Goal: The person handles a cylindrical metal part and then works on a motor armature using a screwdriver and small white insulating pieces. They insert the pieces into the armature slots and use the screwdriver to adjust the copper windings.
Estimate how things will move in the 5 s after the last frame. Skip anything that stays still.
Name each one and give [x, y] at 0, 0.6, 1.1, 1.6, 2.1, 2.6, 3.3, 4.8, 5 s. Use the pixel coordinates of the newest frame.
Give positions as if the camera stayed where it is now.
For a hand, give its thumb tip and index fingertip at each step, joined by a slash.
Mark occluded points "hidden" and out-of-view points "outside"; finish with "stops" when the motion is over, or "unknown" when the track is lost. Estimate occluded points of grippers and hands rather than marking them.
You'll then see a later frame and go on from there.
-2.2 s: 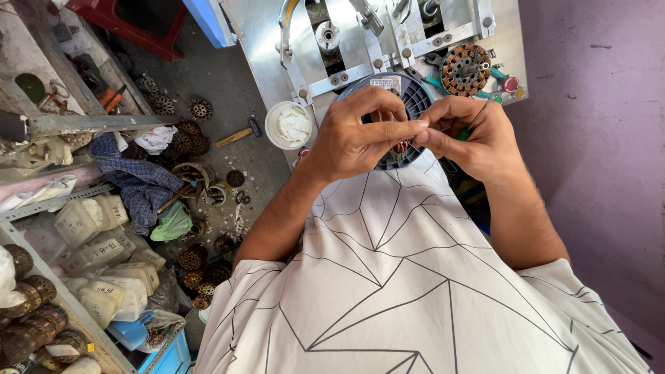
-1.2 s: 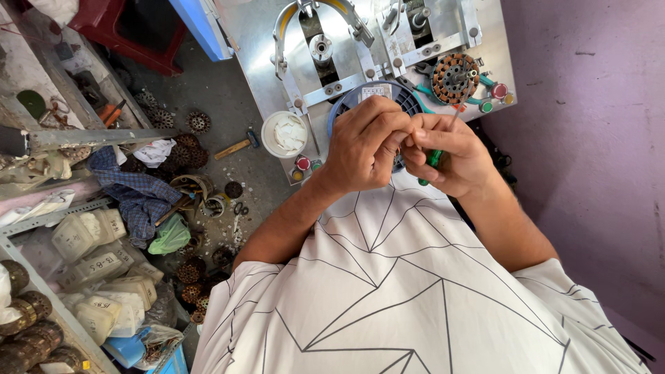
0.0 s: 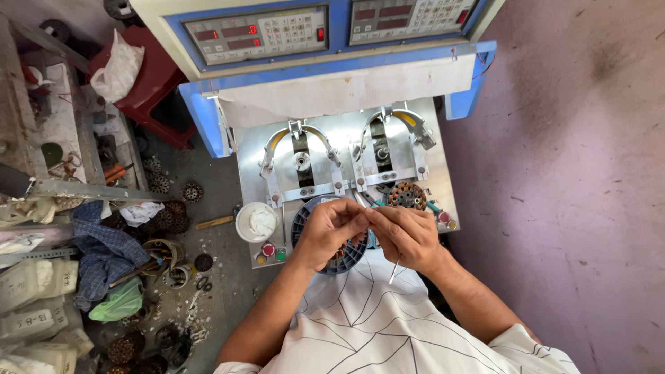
copper-wound motor armature: [343, 247] [342, 247] [338, 232] [334, 226] [335, 228] [339, 233] [343, 238] [342, 235] [345, 228]
green-handled screwdriver: [396, 269] hidden hidden [408, 227] [377, 244] [352, 252] [359, 251] [354, 238] [412, 233]
blue plastic spool: [328, 237] [328, 237] [328, 237] [328, 237] [328, 237] [332, 225] [339, 226] [344, 231] [345, 228]
left hand: [365, 219]/[369, 219] [336, 233]/[326, 221] [312, 235]/[315, 220] [313, 238]/[314, 233] [315, 240]/[312, 225] [334, 242]/[340, 220] [339, 252]/[346, 228] [335, 238]/[340, 219] [289, 221]/[291, 219]

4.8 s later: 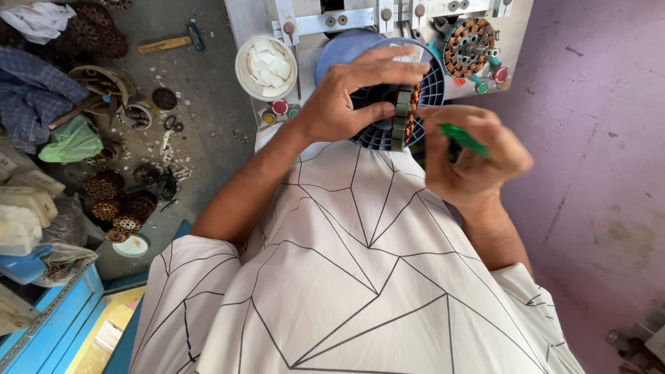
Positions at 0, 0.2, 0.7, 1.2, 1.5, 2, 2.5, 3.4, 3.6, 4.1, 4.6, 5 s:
copper-wound motor armature: [405, 108] [413, 92] stops
green-handled screwdriver: [454, 133] [558, 139] [471, 127] [476, 130] [485, 129] [494, 134] [479, 139] [455, 117] [455, 117] [467, 141] [467, 150] [465, 151]
small white insulating piece: hidden hidden hidden hidden hidden hidden [400, 103] [413, 101] [413, 101] [428, 120] [433, 120] [434, 121]
left hand: [392, 110]/[409, 82] [308, 65]/[312, 62] [269, 76]/[270, 69] [261, 77]/[263, 74] [264, 76]/[265, 71] [266, 72]/[268, 66] [385, 100]/[380, 104] [403, 97]/[398, 100] [403, 98]/[397, 101] [421, 120]/[416, 116] [428, 122]/[431, 110] [430, 120]/[430, 110]
right hand: [440, 122]/[484, 122] [539, 107]/[598, 101] [463, 102]/[472, 93] [469, 104]/[470, 95] [477, 108]/[474, 102] [484, 114]/[482, 107] [456, 119]/[456, 117] [409, 98]/[422, 81] [407, 97]/[422, 82] [427, 122]/[444, 122] [430, 125]/[445, 117] [434, 119]/[446, 119]

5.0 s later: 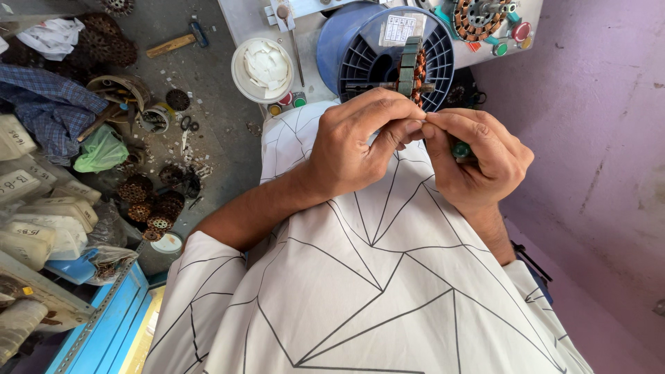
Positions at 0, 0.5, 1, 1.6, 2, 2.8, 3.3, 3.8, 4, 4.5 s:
copper-wound motor armature: [412, 77] [412, 77] [412, 77] [412, 77] [412, 77] [421, 96] [421, 102] stops
green-handled screwdriver: [460, 150] [473, 140] [457, 157] [454, 158] [454, 152] [464, 137] [443, 136] [462, 117] [442, 131] [484, 109]
blue plastic spool: [390, 61] [390, 61] [390, 61] [390, 61] [390, 61] [399, 70] stops
small white insulating piece: [424, 119] [434, 127] [423, 134] [419, 129] [420, 126] [432, 101] [427, 103] [425, 104] [426, 103] [430, 111]
left hand: [418, 120]/[418, 110] [424, 131]/[429, 118] [415, 141]/[415, 129] [413, 132]/[416, 119] [404, 126]/[417, 116] [406, 92]/[437, 64] [414, 100]/[435, 84] [413, 103]/[429, 86] [414, 103]/[431, 86] [411, 111]/[434, 81]
right hand: [426, 116]/[438, 116] [428, 120]/[446, 115] [422, 128]/[435, 131] [424, 127]/[430, 123] [420, 126]/[429, 123] [435, 106]/[443, 105] [432, 108]/[429, 105] [432, 110]/[434, 104] [428, 116]/[431, 109] [435, 111]/[441, 102]

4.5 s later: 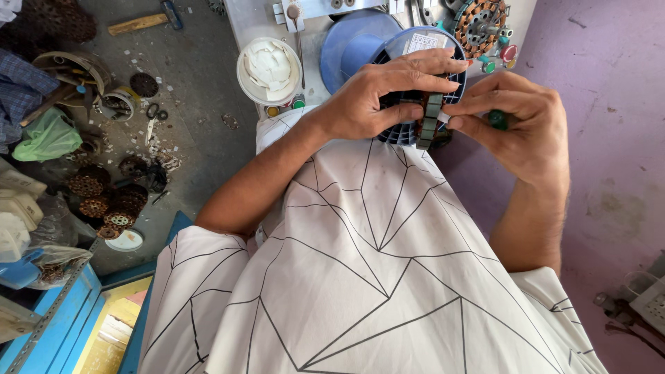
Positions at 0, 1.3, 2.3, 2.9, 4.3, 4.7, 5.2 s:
copper-wound motor armature: [431, 110] [434, 109] [456, 102] [464, 106] [451, 98] [450, 100] [461, 114]
green-handled screwdriver: [497, 119] [514, 108] [502, 156] [477, 160] [520, 131] [512, 95] [483, 129]
blue plastic spool: [402, 77] [403, 79] [428, 75] [433, 87] [419, 73] [418, 76] [427, 88]
left hand: [424, 116]/[453, 89] [432, 157]/[462, 71] [432, 136]/[464, 75] [424, 104]/[453, 61] [431, 102]/[455, 78] [429, 109]/[452, 84] [434, 112]/[457, 87]
right hand: [447, 118]/[456, 110] [527, 95]/[575, 67] [484, 137]/[565, 170] [455, 137]/[511, 179] [498, 108]/[575, 126] [483, 93]/[559, 74] [470, 114]/[516, 113]

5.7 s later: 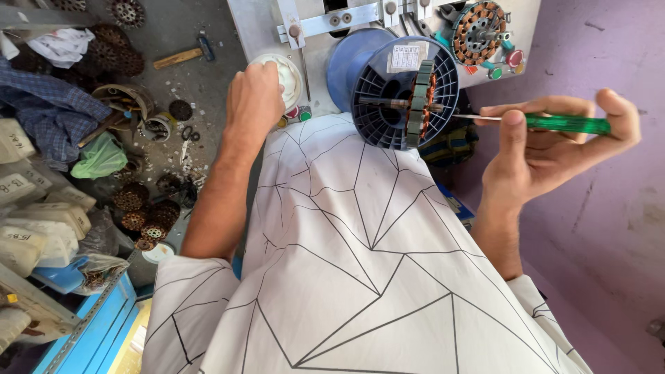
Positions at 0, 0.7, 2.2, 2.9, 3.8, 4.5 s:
green-handled screwdriver: [532, 122] [516, 148] [477, 159] [452, 181] [449, 163] [445, 167]
small white insulating piece: hidden hidden [436, 132] [418, 151] [426, 136] [415, 130]
left hand: [284, 84]/[278, 79] [296, 74]/[296, 71] [435, 140]/[436, 130] [414, 147]/[420, 143] [415, 146]/[423, 136] [409, 134]/[414, 123]
right hand: [516, 109]/[599, 107] [506, 132]/[562, 130] [438, 132]/[453, 132] [426, 151]/[433, 147] [427, 134]/[437, 136] [416, 132]/[424, 129]

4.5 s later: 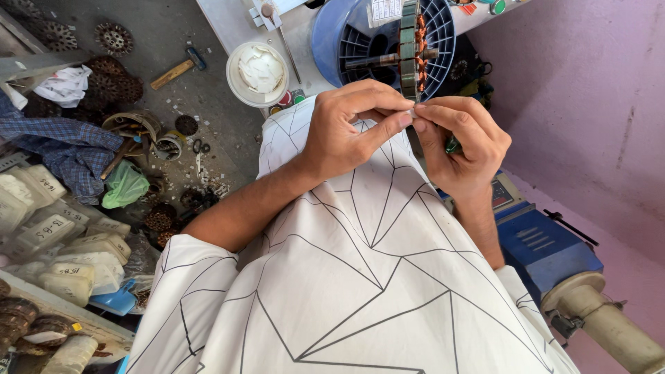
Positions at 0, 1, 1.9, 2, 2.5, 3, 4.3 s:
copper-wound motor armature: [412, 54] [412, 54] [405, 64] [403, 65] [395, 74] [396, 79] [396, 72]
green-handled screwdriver: [451, 144] [458, 129] [460, 118] [463, 116] [470, 88] [482, 73] [472, 69]
blue plastic spool: [389, 44] [389, 44] [382, 51] [381, 51] [370, 56] [371, 60] [359, 54]
small white insulating piece: [412, 112] [421, 102] [429, 78] [428, 76] [425, 79] [426, 81] hidden
left hand: [406, 119]/[410, 106] [415, 113]/[417, 100] [412, 84]/[428, 49] [410, 82]/[427, 49] [410, 78]/[426, 53] [411, 87]/[429, 50] [416, 99]/[440, 41]
right hand: [415, 114]/[422, 109] [420, 106]/[428, 92] [432, 84]/[437, 80] [435, 82]/[435, 78] [434, 78]/[432, 73] [430, 79]/[439, 65] [429, 71]/[438, 59]

